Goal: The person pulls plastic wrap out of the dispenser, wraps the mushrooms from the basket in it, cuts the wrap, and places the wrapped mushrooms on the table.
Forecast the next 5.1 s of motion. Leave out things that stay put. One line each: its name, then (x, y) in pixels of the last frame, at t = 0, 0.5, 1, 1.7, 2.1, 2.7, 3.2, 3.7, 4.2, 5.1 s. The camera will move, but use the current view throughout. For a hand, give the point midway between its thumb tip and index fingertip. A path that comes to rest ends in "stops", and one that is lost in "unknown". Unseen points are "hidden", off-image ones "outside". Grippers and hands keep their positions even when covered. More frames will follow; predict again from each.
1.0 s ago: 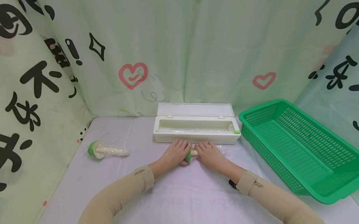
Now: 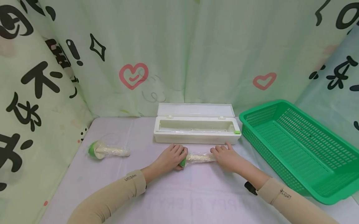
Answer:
green-capped mushroom in plastic wrap: (192, 159) (192, 159) (192, 159) (191, 158) (191, 158) (191, 158) (191, 157) (189, 155) (174, 153) (97, 168)
left hand: (189, 159) (189, 159) (189, 158) (189, 158) (189, 156) (189, 157) (187, 155) (184, 154) (168, 151) (93, 167)
right hand: (219, 155) (216, 155) (205, 157) (198, 157) (198, 157) (197, 156) (208, 156) (207, 157) (193, 156) (124, 167)

